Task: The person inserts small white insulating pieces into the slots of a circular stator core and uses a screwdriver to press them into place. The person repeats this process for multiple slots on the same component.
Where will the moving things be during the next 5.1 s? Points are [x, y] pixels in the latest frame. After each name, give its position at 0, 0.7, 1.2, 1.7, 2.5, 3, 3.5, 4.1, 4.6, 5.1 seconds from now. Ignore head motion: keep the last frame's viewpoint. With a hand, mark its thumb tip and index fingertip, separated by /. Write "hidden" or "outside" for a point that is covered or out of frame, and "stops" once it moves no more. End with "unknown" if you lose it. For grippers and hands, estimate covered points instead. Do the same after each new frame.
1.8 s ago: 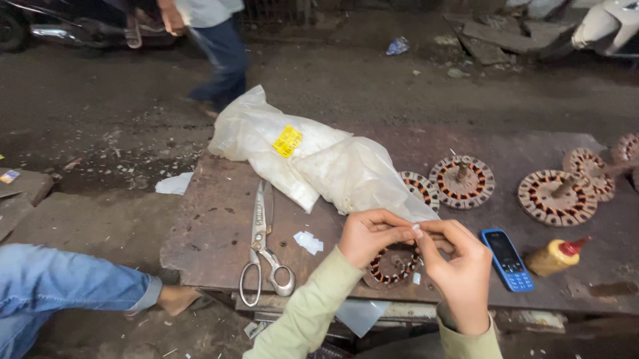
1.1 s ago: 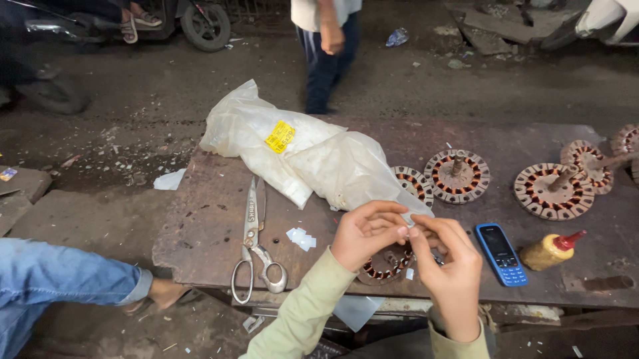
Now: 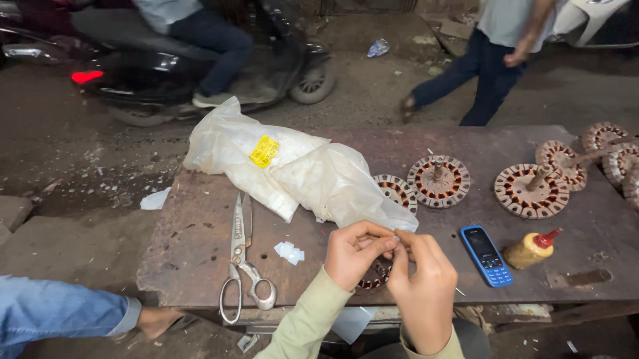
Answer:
round stator core with copper windings: [369, 266] [369, 266] [372, 254] [383, 270] [383, 269] [384, 268] [383, 268] [376, 276] [367, 289] [366, 295]
small white insulating piece: [396, 238] [401, 244] [397, 246] [405, 267] [398, 275] [398, 275] [396, 269] [385, 284] [372, 287] [373, 297]
left hand: [391, 243]/[392, 236] [390, 239]/[394, 237] [371, 256]/[362, 238] [394, 290]/[383, 260] [385, 283]/[379, 260] [387, 282]/[382, 261] [386, 280]/[382, 259] [385, 291]/[373, 265] [373, 306]/[362, 280] [372, 319]/[364, 285]
right hand: [400, 245]/[400, 233] [404, 254]/[397, 233] [402, 250]/[400, 243] [417, 272]/[416, 264] [407, 279]/[407, 275] [409, 279]/[410, 277] [406, 296]/[401, 268] [388, 302]/[401, 252] [370, 310]/[383, 279] [371, 314]/[386, 291]

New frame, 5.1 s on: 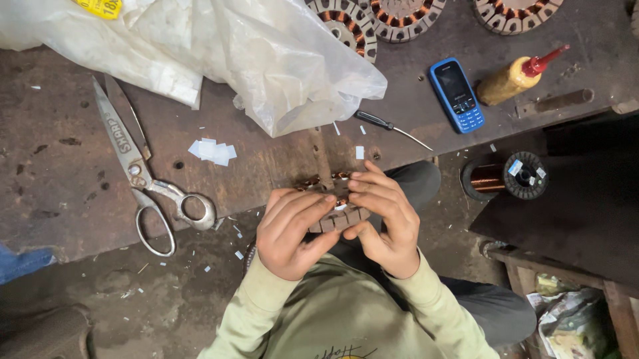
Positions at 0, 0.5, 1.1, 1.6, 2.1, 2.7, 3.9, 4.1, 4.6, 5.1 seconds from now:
round stator core with copper windings: [332, 211] [331, 186] [349, 168] [376, 161] [370, 160] [362, 161] [341, 169] [350, 155] [350, 161] [350, 161]
black-handled screwdriver: [392, 128] [392, 128] [420, 117] [451, 150] [427, 143] [432, 149] [349, 179] [500, 97] [418, 138] [421, 140]
small white insulating piece: [339, 207] [335, 189] [358, 159] hidden hidden hidden hidden hidden hidden hidden
left hand: [341, 231]/[327, 200] [336, 201]/[324, 169] [348, 179]/[328, 144] [380, 172]/[367, 139] [378, 171]/[364, 141] [366, 171]/[349, 149] [357, 178]/[345, 151] [348, 159]/[331, 140] [256, 152]/[253, 144] [251, 169]/[249, 165]
right hand: [339, 229]/[356, 196] [345, 203]/[348, 159] [426, 126]/[440, 120] [465, 153]/[496, 128] [431, 152]/[453, 129] [432, 146]/[456, 134] [380, 191]/[367, 165] [510, 94]/[512, 81] [416, 121]/[437, 111] [381, 184]/[386, 184]

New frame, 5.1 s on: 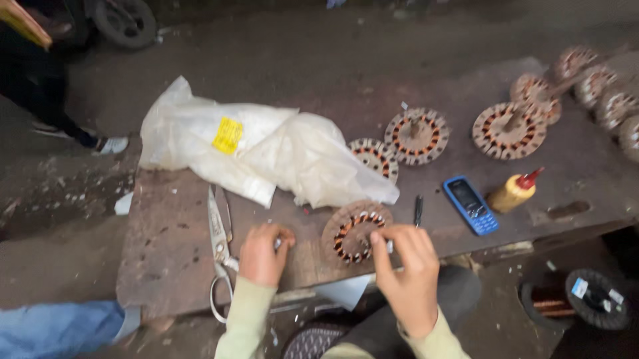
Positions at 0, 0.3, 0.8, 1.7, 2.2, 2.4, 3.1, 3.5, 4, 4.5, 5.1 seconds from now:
round stator core with copper windings: [357, 232] [357, 232] [357, 232] [357, 232] [357, 232] [357, 232] [352, 230] [355, 230] [367, 231] stops
small white insulating piece: hidden [350, 242] [381, 245] [397, 245] [380, 257] [375, 255] [363, 217] [359, 223] [376, 234] stops
left hand: [291, 241]/[290, 237] [342, 251]/[343, 238] [374, 252]/[377, 245] [387, 253]/[387, 225] [374, 263]/[375, 255] [370, 264]/[369, 256] [344, 230]/[329, 215] [350, 235]/[344, 215] [368, 241]/[364, 219] stops
right hand: [378, 237]/[380, 237] [358, 253]/[357, 242] [385, 252]/[385, 246] [401, 258]/[401, 244] [391, 263]/[390, 251] [386, 264]/[383, 250] [369, 218]/[370, 210] [376, 230]/[367, 223] [396, 244]/[386, 234] [396, 255]/[384, 233] [395, 252]/[384, 237]

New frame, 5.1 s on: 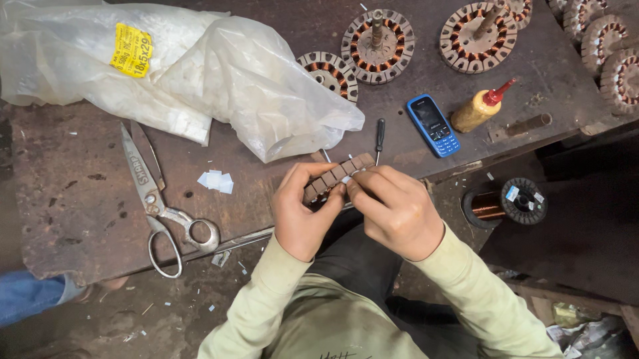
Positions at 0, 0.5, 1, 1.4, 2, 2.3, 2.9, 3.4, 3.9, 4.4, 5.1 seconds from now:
round stator core with copper windings: [335, 179] [338, 177] [337, 177] [333, 179] [328, 212] [330, 212] [338, 191] [348, 175] [342, 177] [345, 174] [335, 182]
black-handled screwdriver: [378, 151] [378, 151] [378, 151] [378, 151] [378, 151] [378, 151] [378, 153] [455, 155] [405, 150] [312, 211] [389, 166]
small white insulating piece: [346, 179] [346, 178] [346, 181] [339, 182] [336, 207] [337, 209] [343, 195] hidden hidden hidden hidden
left hand: [339, 188]/[332, 168] [342, 190]/[334, 165] [339, 201]/[331, 164] [339, 198]/[327, 168] [334, 228]/[326, 203] [336, 229]/[331, 201] [342, 205]/[320, 186] [356, 189]/[335, 165] [350, 192]/[338, 156] [333, 196]/[342, 158] [347, 189]/[336, 163]
right hand: [365, 202]/[354, 187] [355, 202]/[347, 180] [367, 202]/[354, 185] [360, 200]/[346, 186] [336, 237]/[346, 194] [336, 233]/[346, 192] [369, 143]/[389, 148] [456, 159]/[472, 133] [403, 147]/[415, 119] [326, 220]/[316, 190] [399, 170]/[397, 152]

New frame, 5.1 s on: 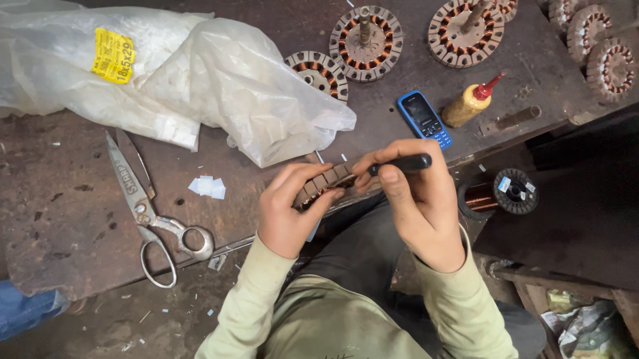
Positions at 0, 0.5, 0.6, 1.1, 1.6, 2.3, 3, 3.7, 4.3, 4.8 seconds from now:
round stator core with copper windings: [324, 185] [319, 187] [320, 185] [309, 171] stops
black-handled screwdriver: [377, 169] [371, 175] [371, 172] [378, 159] [365, 145] stops
small white insulating piece: hidden hidden hidden hidden hidden hidden [340, 211] [351, 202] [361, 206] [334, 208]
left hand: [337, 192]/[325, 166] [336, 194]/[318, 177] [336, 193]/[317, 176] [314, 168]/[299, 158] [205, 184]/[193, 174] [240, 223]/[245, 212] [329, 225]/[335, 210] [346, 211]/[344, 200] [348, 219]/[353, 201] [329, 216]/[331, 207]
right hand: [386, 173]/[385, 155] [380, 173]/[379, 162] [383, 169]/[381, 159] [370, 142]/[382, 128] [371, 155]/[386, 136] [324, 209]/[314, 204] [348, 220]/[344, 207] [356, 219]/[354, 204] [364, 211]/[363, 201] [346, 216]/[339, 201]

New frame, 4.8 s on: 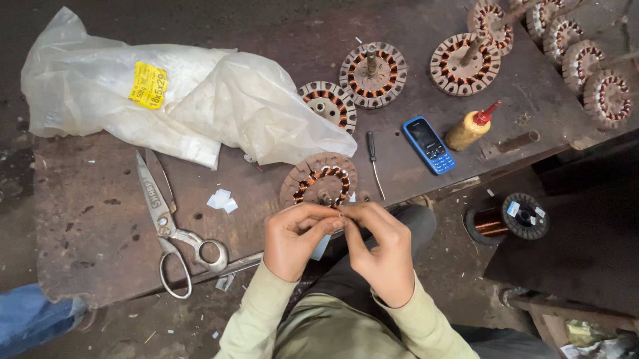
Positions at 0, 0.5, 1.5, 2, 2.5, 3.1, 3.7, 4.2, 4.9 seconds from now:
round stator core with copper windings: [318, 185] [318, 185] [322, 188] [328, 188] [331, 191] [323, 200] [331, 222] [332, 223] [331, 205]
small white insulating piece: [339, 214] [336, 206] [329, 188] [333, 187] [340, 190] [331, 202] [336, 214] [337, 216] [339, 207]
left hand: [335, 223]/[336, 215] [317, 207]/[315, 201] [321, 196]/[315, 175] [329, 197]/[323, 175] [333, 203]/[326, 174] [332, 210]/[318, 187] [333, 235]/[327, 207] [334, 234]/[329, 207] [335, 213]/[327, 189]
right hand: [350, 221]/[344, 207] [327, 215]/[318, 199] [352, 196]/[339, 189] [352, 208]/[340, 188] [358, 214]/[344, 190] [342, 214]/[357, 170] [335, 240]/[345, 201] [336, 237]/[347, 202] [332, 223]/[347, 180]

